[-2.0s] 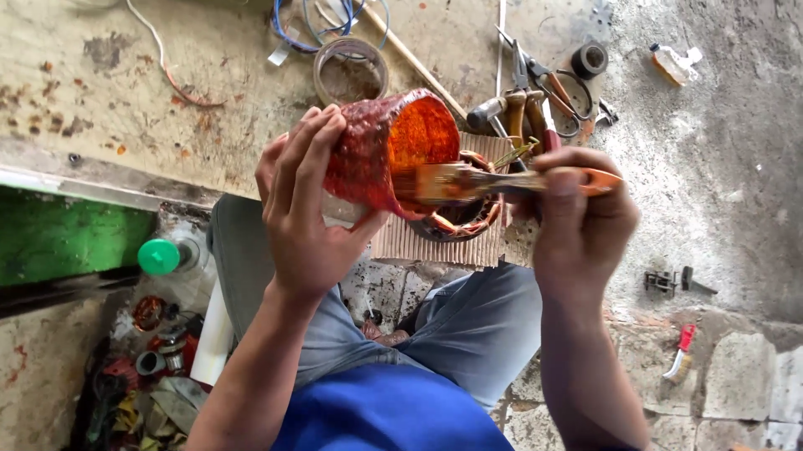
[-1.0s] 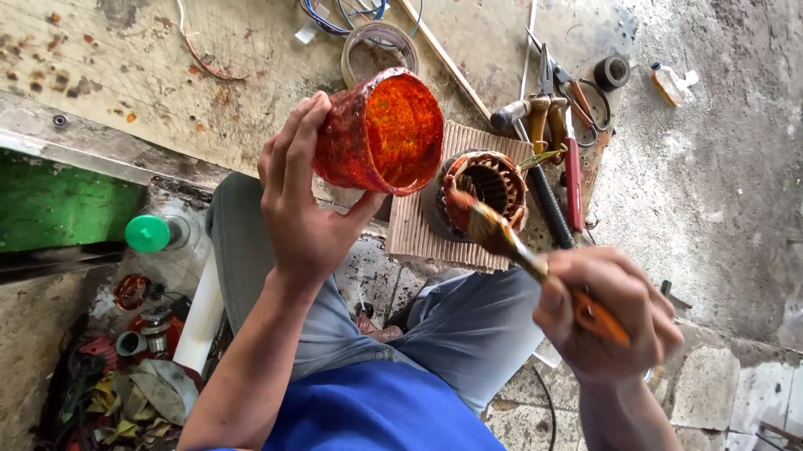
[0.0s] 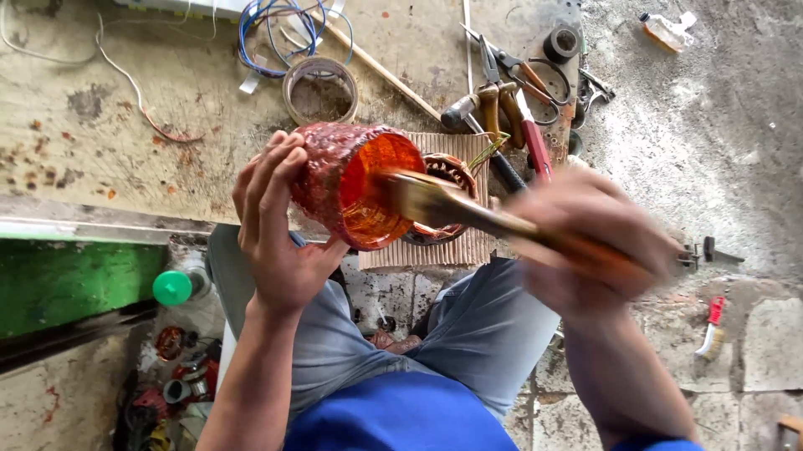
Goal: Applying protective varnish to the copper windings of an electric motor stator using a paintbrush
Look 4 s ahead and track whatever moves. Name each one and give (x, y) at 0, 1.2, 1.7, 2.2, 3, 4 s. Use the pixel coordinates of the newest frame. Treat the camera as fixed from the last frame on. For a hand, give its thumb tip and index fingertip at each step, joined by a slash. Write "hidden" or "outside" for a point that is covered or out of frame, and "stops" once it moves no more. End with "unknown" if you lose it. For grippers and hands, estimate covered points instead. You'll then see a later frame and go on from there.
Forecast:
red varnish cup: (358, 183) (336, 167) (342, 171) (342, 178) (330, 186) (302, 187)
orange-handled paintbrush: (508, 225) (566, 175) (545, 207) (526, 281) (533, 227) (433, 189)
left hand: (358, 209)/(299, 160) (355, 203)/(280, 152) (360, 207)/(281, 156) (359, 212)/(283, 162) (350, 218)/(271, 169) (323, 225)/(239, 174)
right hand: (520, 253)/(544, 226) (616, 156)/(605, 157) (595, 214)/(572, 215) (571, 315)/(567, 298) (569, 229)/(575, 228) (449, 220)/(435, 194)

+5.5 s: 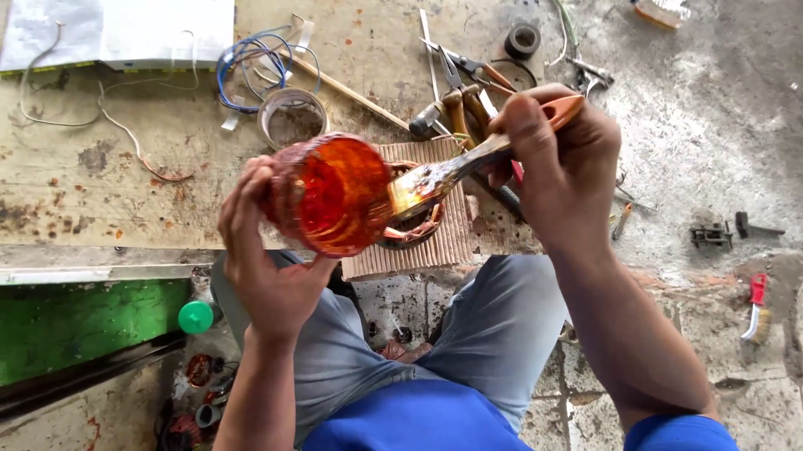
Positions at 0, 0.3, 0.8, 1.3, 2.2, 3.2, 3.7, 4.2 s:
red varnish cup: (329, 195) (310, 196) (297, 198) (274, 201) (267, 214) (292, 210) (305, 204) (298, 205)
orange-handled paintbrush: (477, 158) (469, 178) (413, 163) (397, 119) (423, 152) (418, 203) (448, 170) (444, 159)
left hand: (349, 227)/(260, 183) (335, 229)/(247, 188) (318, 228)/(231, 191) (302, 235)/(205, 195) (296, 243)/(197, 208) (321, 243)/(221, 201) (327, 239)/(234, 192) (326, 243)/(228, 197)
right hand: (516, 102)/(497, 127) (516, 142)/(502, 159) (410, 118)/(405, 139) (384, 98)/(391, 90) (384, 147)/(402, 155) (437, 229)/(420, 208) (480, 135)/(472, 147) (437, 116)/(451, 140)

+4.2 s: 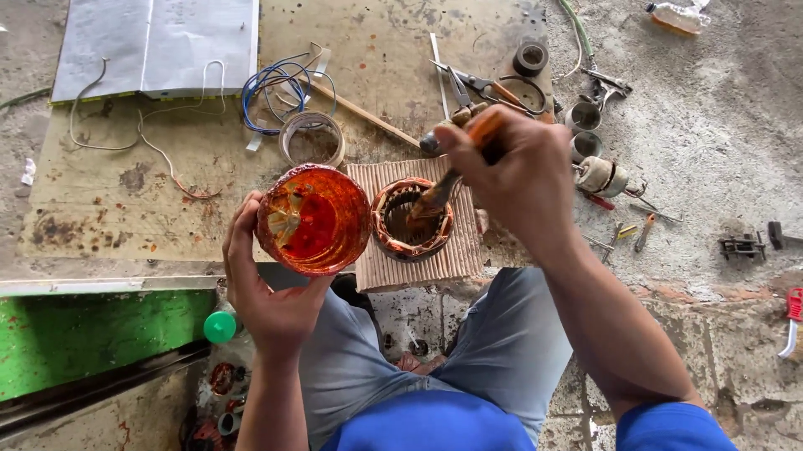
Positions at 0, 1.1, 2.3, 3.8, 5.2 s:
red varnish cup: (314, 219) (298, 225) (317, 237) (283, 206) (283, 206)
orange-handled paintbrush: (453, 173) (423, 177) (357, 219) (259, 220) (259, 220)
motor stator with copper windings: (412, 219) (412, 219) (412, 219) (412, 219) (454, 242)
left hand: (340, 254)/(251, 213) (326, 255)/(241, 219) (345, 267)/(261, 229) (404, 288)/(347, 245) (437, 260)/(475, 259)
right hand: (443, 134)/(457, 156) (400, 173)/(419, 179) (330, 247)/(342, 208) (427, 270)/(453, 172) (443, 256)/(471, 224)

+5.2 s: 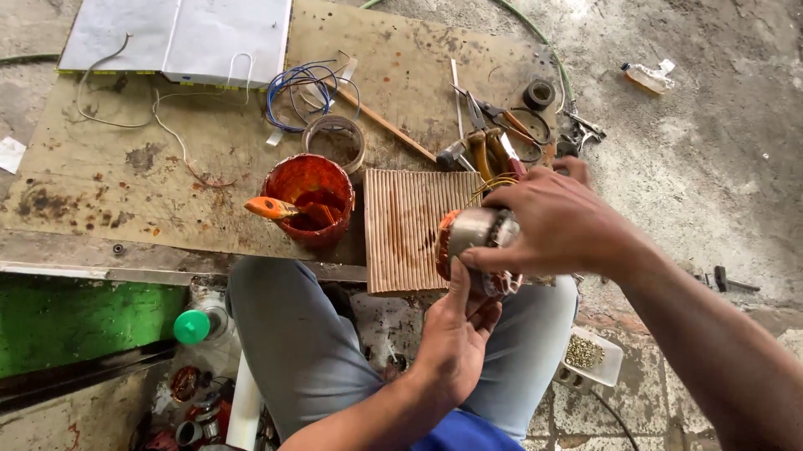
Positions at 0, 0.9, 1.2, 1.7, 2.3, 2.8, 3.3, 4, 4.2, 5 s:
red varnish cup: (309, 200) (309, 200) (309, 200) (306, 232) (390, 227) (363, 222) (356, 225) (355, 219) (365, 216) (351, 210)
orange-handled paintbrush: (287, 210) (287, 210) (287, 210) (308, 198) (440, 220) (510, 223) (530, 249) (533, 183) (440, 202) (517, 184)
motor stator with copper windings: (478, 251) (448, 231) stops
left hand: (456, 267)/(487, 271) (426, 290)/(490, 298) (316, 275)/(274, 266) (348, 241)/(278, 197) (393, 259)/(341, 202) (371, 258)/(315, 210) (363, 258)/(305, 213) (353, 247)/(307, 204) (359, 240)/(314, 196) (352, 240)/(303, 205)
right hand: (463, 264)/(486, 237) (364, 217)/(429, 200) (333, 189)/(310, 140) (291, 211)/(282, 188) (424, 220)/(428, 207) (554, 205)/(544, 210) (558, 239)/(558, 238) (567, 167)/(559, 167) (434, 217)/(446, 191) (541, 162)/(540, 169)

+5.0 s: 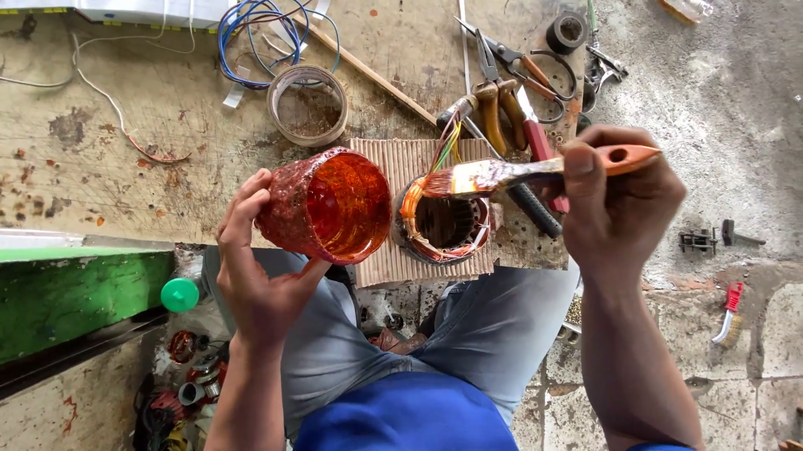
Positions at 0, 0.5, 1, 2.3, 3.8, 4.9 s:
red varnish cup: (325, 207) (325, 210) (356, 209) (338, 213) (376, 223) (365, 188)
orange-handled paintbrush: (537, 170) (566, 185) (584, 204) (550, 286) (570, 261) (542, 183)
left hand: (331, 236)/(265, 200) (333, 239)/(265, 202) (346, 235)/(282, 195) (330, 240)/(261, 205) (343, 252)/(282, 219) (339, 227)/(277, 195)
right hand: (572, 146)/(568, 151) (609, 167)/(608, 172) (649, 206)/(626, 184) (575, 298)/(585, 287) (611, 274)/(612, 260) (585, 178)/(574, 175)

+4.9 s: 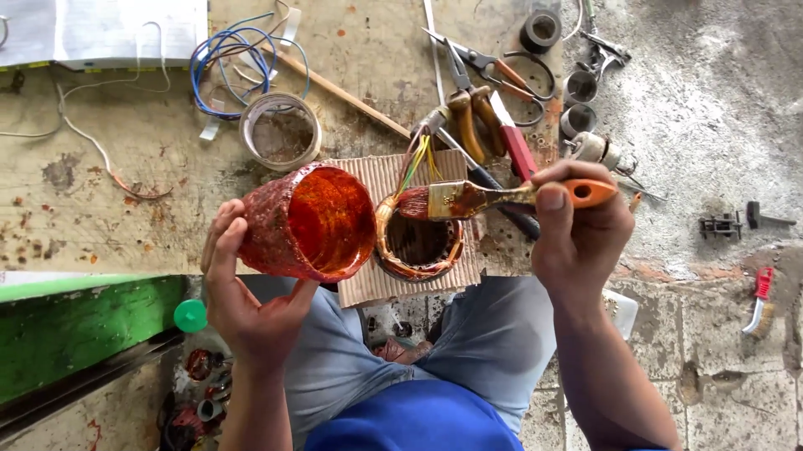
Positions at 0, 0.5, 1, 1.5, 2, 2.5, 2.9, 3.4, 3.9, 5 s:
red varnish cup: (307, 223) (313, 228) (315, 230) (347, 225) (337, 219) (331, 226) (305, 222) (343, 216) (325, 208) (257, 210)
orange-handled paintbrush: (504, 197) (525, 208) (535, 235) (532, 246) (554, 225) (567, 223) (553, 247) (567, 247) (485, 208) (493, 202)
left hand: (310, 252)/(238, 229) (323, 256)/(242, 230) (321, 261)/(243, 234) (352, 252)/(285, 222) (335, 250)/(269, 220) (342, 261)/(261, 226) (334, 264)/(234, 228) (352, 247)/(279, 213) (333, 242)/(262, 208) (278, 252)/(192, 213)
right hand: (547, 189)/(540, 184) (554, 207)/(561, 200) (548, 243)/(571, 229) (551, 259)/(572, 229) (624, 210)/(602, 212) (619, 226)/(608, 216) (602, 254)/(591, 249) (628, 278)/(617, 241) (525, 183)/(513, 177) (517, 171)/(531, 177)

